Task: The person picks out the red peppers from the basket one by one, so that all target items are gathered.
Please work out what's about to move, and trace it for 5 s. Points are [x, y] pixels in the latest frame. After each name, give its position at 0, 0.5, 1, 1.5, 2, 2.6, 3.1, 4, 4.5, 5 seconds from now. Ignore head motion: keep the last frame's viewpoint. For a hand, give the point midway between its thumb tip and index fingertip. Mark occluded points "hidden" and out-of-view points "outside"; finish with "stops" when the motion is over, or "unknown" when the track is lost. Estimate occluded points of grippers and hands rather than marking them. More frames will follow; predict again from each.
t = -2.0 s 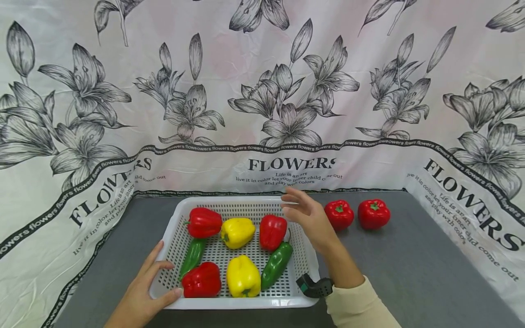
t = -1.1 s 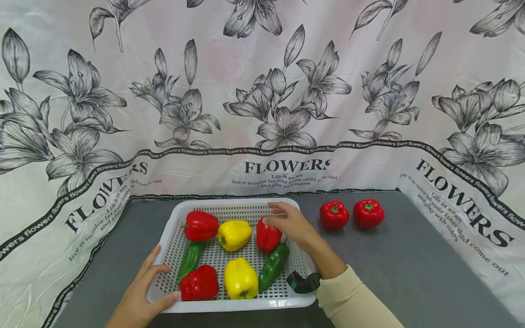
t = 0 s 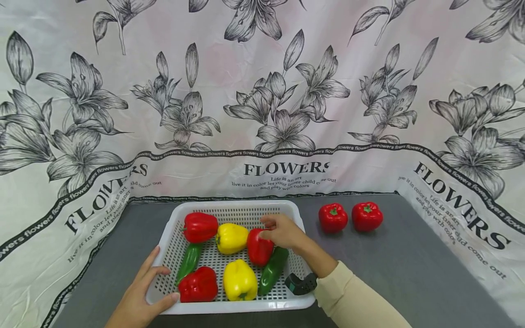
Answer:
red bell pepper: [260, 247] [258, 255] [256, 256] [255, 258] [253, 248] [252, 245] [250, 237] [259, 226] [273, 222] [288, 220]
right hand: [264, 227] [261, 238] [260, 240] [257, 244] [255, 236] [255, 233] [255, 227] [265, 219] [279, 215] [293, 212]

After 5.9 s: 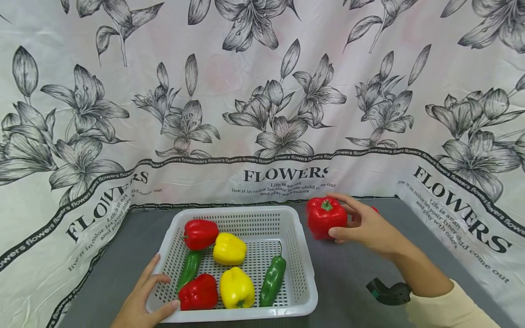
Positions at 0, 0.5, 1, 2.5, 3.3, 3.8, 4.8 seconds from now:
red bell pepper: [326, 218] [349, 211] [368, 206] [405, 198] [404, 211] [400, 221] [399, 222]
right hand: [330, 212] [352, 206] [374, 199] [411, 194] [410, 205] [406, 216] [408, 216]

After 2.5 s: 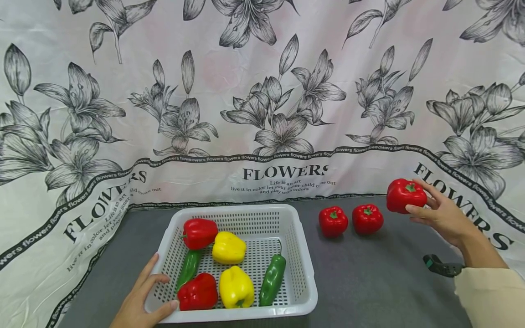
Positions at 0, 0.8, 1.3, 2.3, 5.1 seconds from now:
red bell pepper: [406, 197] [405, 209] [400, 219] [399, 220] [393, 218]
right hand: [412, 191] [411, 203] [406, 214] [409, 214] [439, 209]

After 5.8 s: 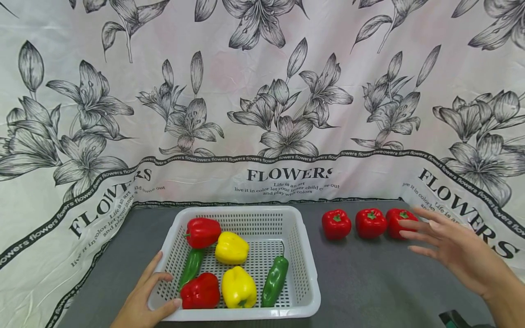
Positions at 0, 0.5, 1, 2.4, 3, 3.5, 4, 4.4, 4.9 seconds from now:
right hand: [420, 214] [396, 216] [358, 212] [261, 207] [237, 213] [224, 219] [215, 226] [207, 225] [201, 228]

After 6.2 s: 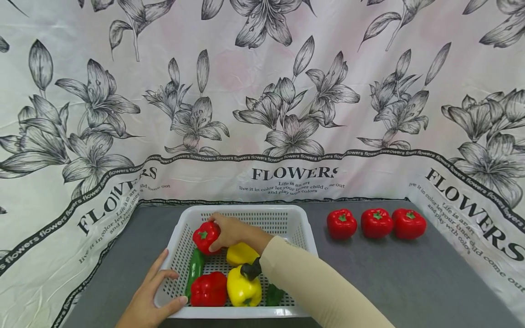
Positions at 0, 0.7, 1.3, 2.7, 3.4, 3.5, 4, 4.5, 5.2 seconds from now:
red bell pepper: [208, 238] [206, 231] [198, 236] [239, 246] [277, 248] [286, 246] [315, 245] [346, 239] [369, 243]
right hand: [214, 235] [212, 227] [206, 232] [246, 240] [283, 241] [292, 240] [320, 239] [352, 233] [376, 237]

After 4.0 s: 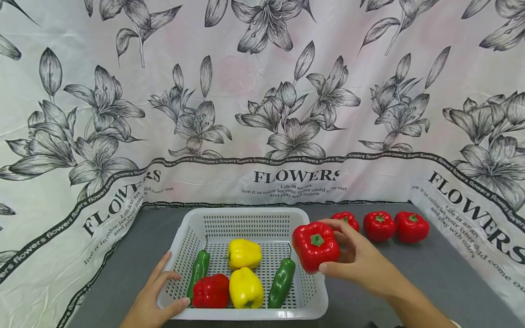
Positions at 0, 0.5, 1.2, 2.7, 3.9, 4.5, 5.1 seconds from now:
red bell pepper: [316, 246] [347, 240] [371, 245] [363, 264] stops
right hand: [321, 240] [353, 235] [378, 239] [369, 259] [372, 257] [382, 249] [386, 245]

